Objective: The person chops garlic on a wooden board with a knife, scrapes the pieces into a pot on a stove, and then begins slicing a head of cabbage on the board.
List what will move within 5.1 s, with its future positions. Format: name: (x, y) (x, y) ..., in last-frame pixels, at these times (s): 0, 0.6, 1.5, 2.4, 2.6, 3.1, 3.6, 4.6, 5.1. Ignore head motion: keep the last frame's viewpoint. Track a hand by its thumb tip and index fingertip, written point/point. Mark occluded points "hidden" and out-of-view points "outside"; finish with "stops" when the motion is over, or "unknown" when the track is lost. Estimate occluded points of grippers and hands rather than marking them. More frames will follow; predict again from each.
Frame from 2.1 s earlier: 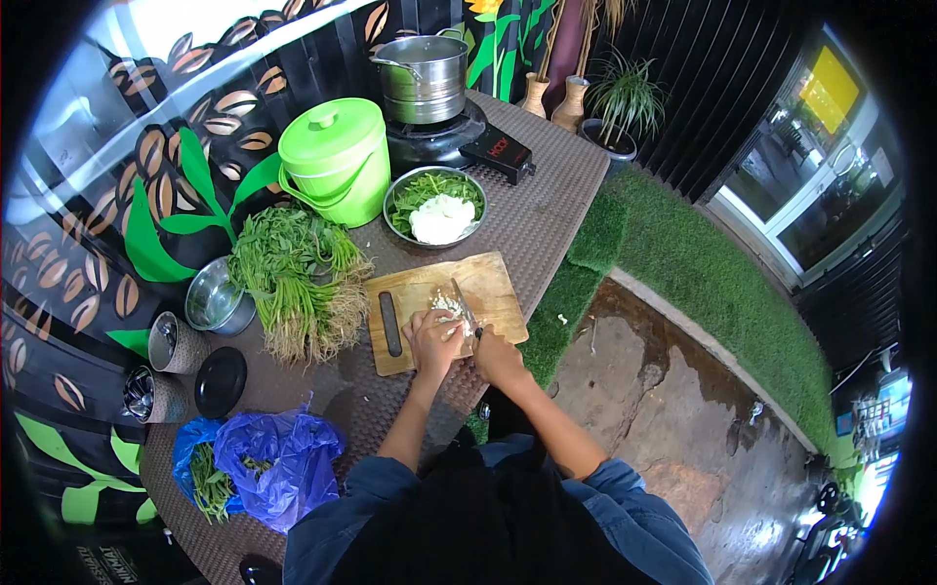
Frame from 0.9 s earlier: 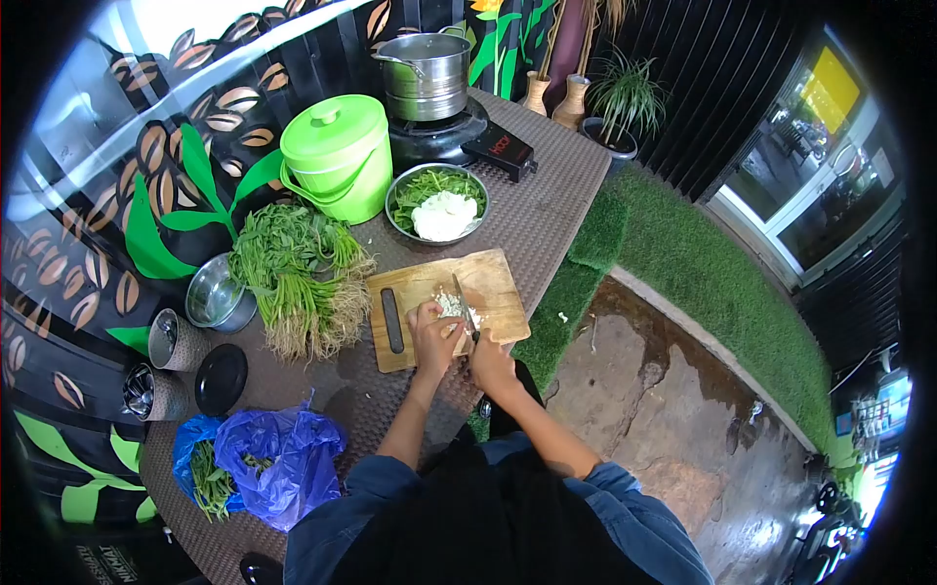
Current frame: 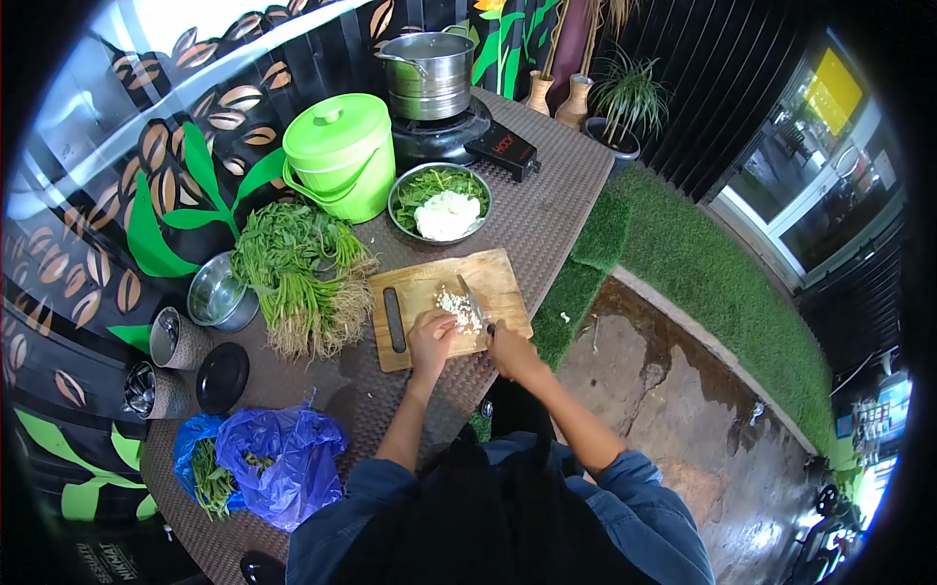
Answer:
kitchen knife with black handle: (476, 304) (463, 296) (459, 294) (456, 300) (454, 306) (452, 299) (453, 299) (459, 300) (463, 306)
left hand: (459, 322)/(455, 313) (451, 316)/(447, 311) (451, 314)/(450, 309) (451, 315)/(448, 310) (449, 312)/(441, 305) (444, 314)/(440, 305) (444, 313)/(431, 301) (435, 303)/(434, 295) (446, 308)/(445, 302)
right hand: (485, 334)/(500, 330) (470, 326)/(487, 325) (465, 320)/(481, 319) (464, 329)/(477, 323) (463, 334)/(473, 330) (462, 331)/(475, 328) (456, 326)/(472, 321) (470, 326)/(486, 321) (475, 334)/(488, 331)

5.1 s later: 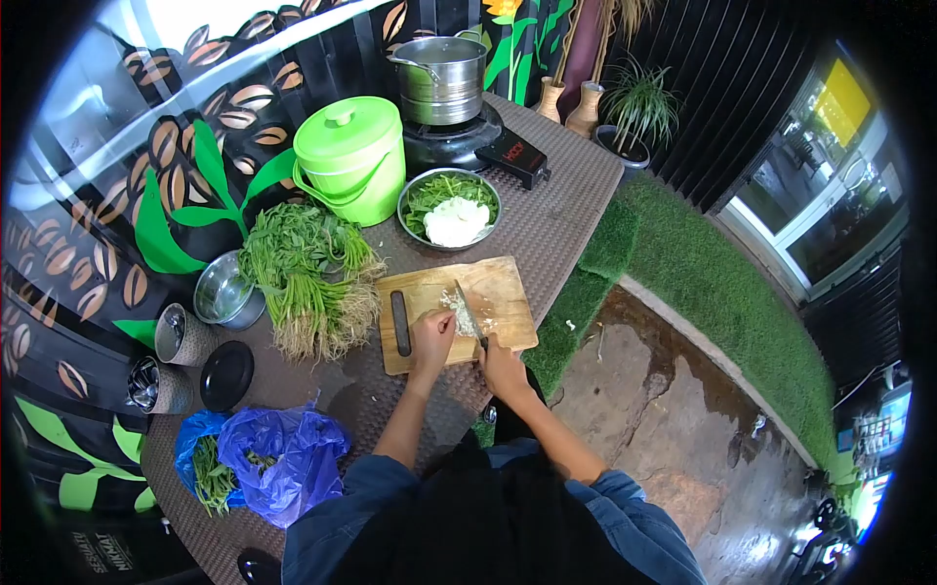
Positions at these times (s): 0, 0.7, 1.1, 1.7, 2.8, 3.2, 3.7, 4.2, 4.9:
right hand: (480, 341)/(494, 339) (468, 326)/(482, 325) (466, 333)/(481, 331) (483, 326)/(485, 328) (469, 337)/(485, 335) (465, 340)/(483, 336) (459, 335)/(475, 333) (455, 338)/(471, 337) (465, 334)/(480, 334)

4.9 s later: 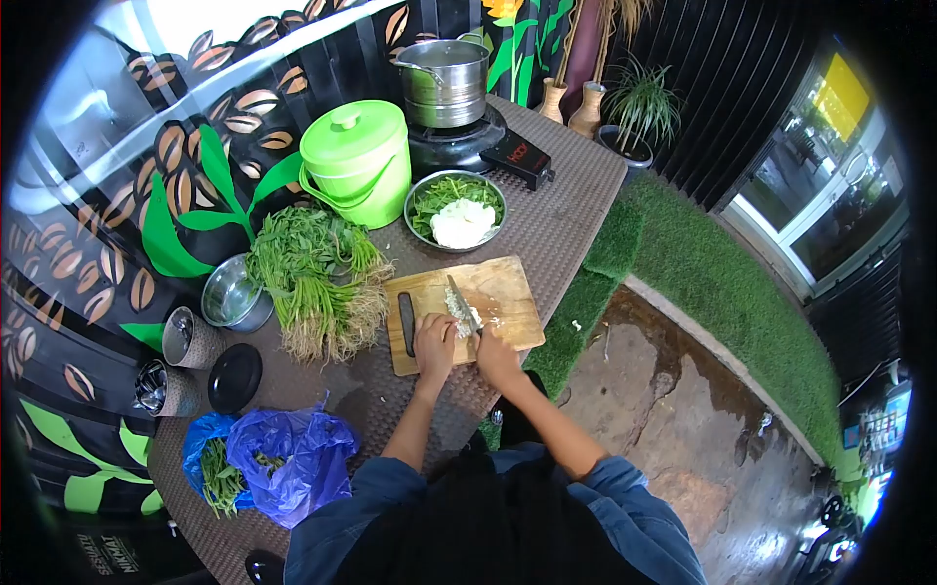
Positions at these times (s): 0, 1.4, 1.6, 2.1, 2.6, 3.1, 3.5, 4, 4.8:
kitchen knife with black handle: (464, 307) (456, 310) (460, 310) (457, 315) (502, 302) (469, 311) (466, 309) (465, 314) (463, 318)
left hand: (453, 324)/(453, 319) (454, 324)/(446, 319) (453, 324)/(445, 321) (455, 324)/(447, 322) (445, 302)/(447, 292) (456, 332)/(453, 323) (459, 336)/(456, 324) (458, 326)/(457, 320) (456, 326)/(455, 320)
right hand: (473, 334)/(488, 334) (460, 340)/(477, 342) (464, 336)/(481, 335) (464, 345)/(481, 344) (510, 325)/(521, 323) (477, 334)/(491, 333) (472, 333)/(486, 334) (470, 340)/(486, 340) (467, 344)/(483, 346)

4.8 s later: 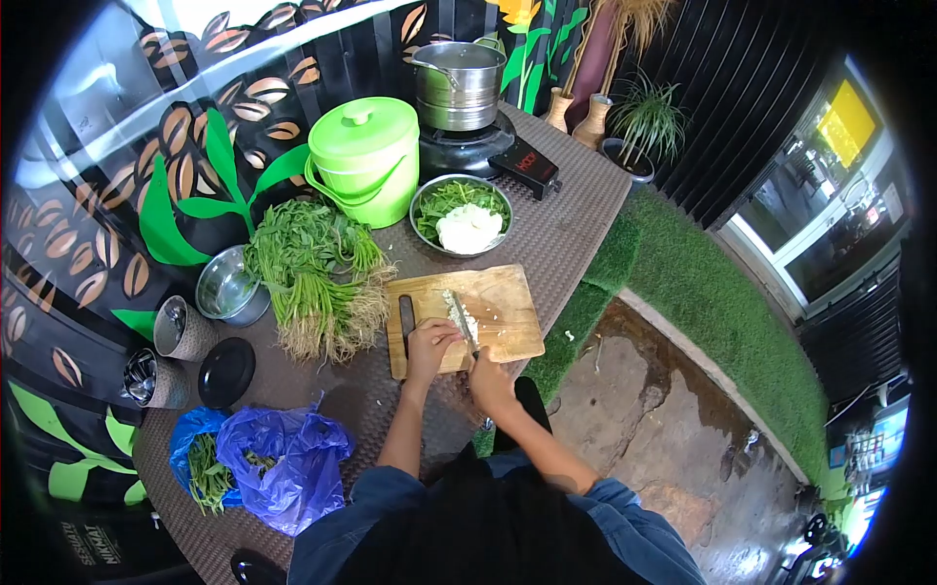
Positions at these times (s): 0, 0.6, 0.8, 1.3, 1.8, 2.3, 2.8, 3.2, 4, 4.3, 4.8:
kitchen knife with black handle: (466, 325) (463, 316) (462, 319) (472, 305) (466, 310) stops
right hand: (468, 351)/(484, 354) (466, 344)/(482, 347) (466, 348)/(483, 351) (479, 328)/(490, 332) (474, 341)/(487, 344) (468, 338)/(484, 343) (464, 345)/(480, 347) (470, 335)/(485, 334) (475, 339)/(490, 338) (469, 344)/(484, 344) (465, 343)/(481, 344)

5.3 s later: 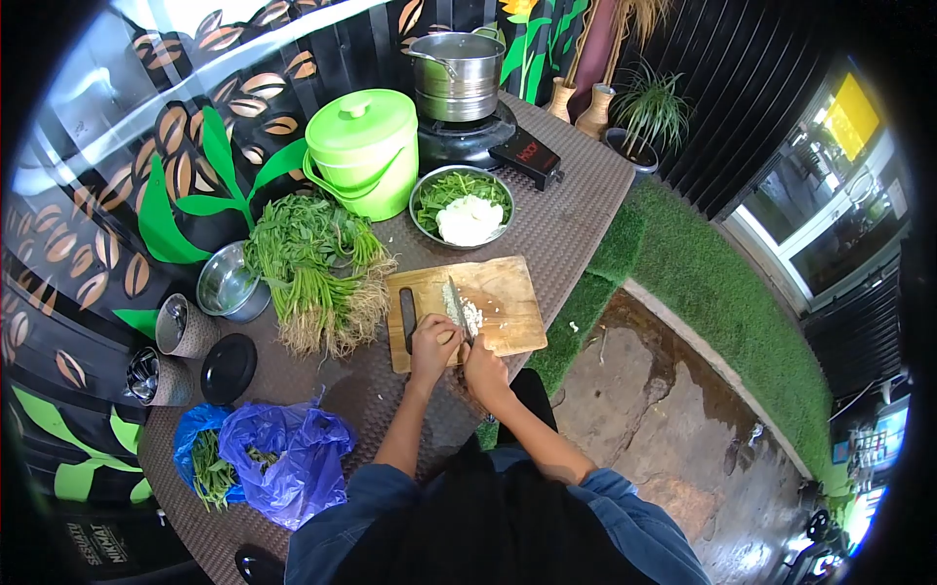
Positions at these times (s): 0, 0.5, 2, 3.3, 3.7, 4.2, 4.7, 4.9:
left hand: (460, 328)/(457, 325) (459, 329)/(456, 324) (454, 314)/(461, 300) (460, 319)/(455, 315) stops
right hand: (463, 341)/(480, 343) (460, 340)/(478, 343) (483, 326)/(497, 328) (475, 339)/(490, 338) stops

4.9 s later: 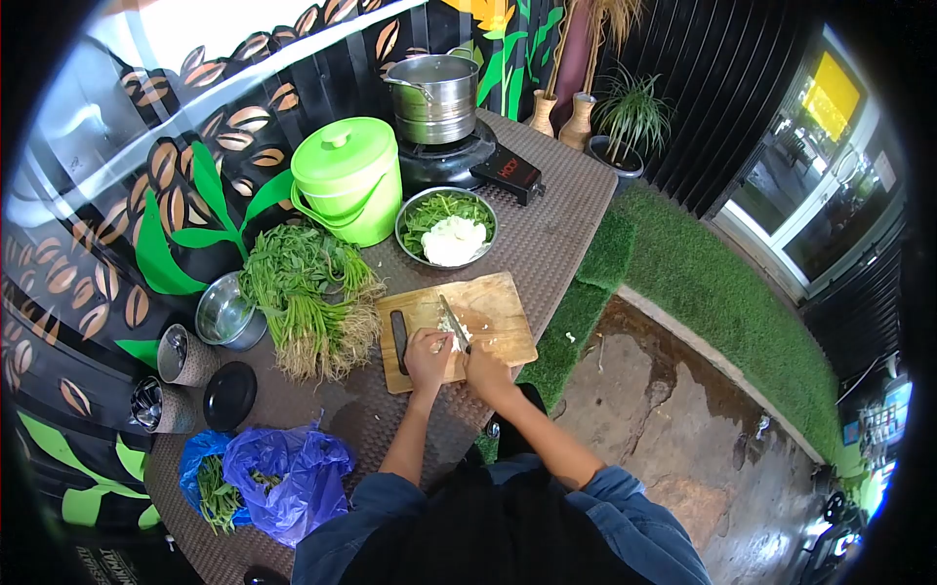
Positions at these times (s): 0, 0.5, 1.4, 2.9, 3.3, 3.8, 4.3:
kitchen knife with black handle: (455, 323) (453, 327) (451, 326) (488, 359) stops
left hand: (450, 334)/(447, 331) (449, 346)/(445, 334) (448, 344)/(447, 340) (474, 326)/(451, 304) (460, 309)/(449, 299) (467, 328)/(457, 317) (454, 318)/(444, 320)
right hand: (463, 351)/(478, 348) (466, 359)/(477, 355) (461, 358)/(474, 353) (507, 368)/(505, 386) (515, 379)/(515, 395) (507, 384)/(502, 394) (513, 387)/(507, 396)

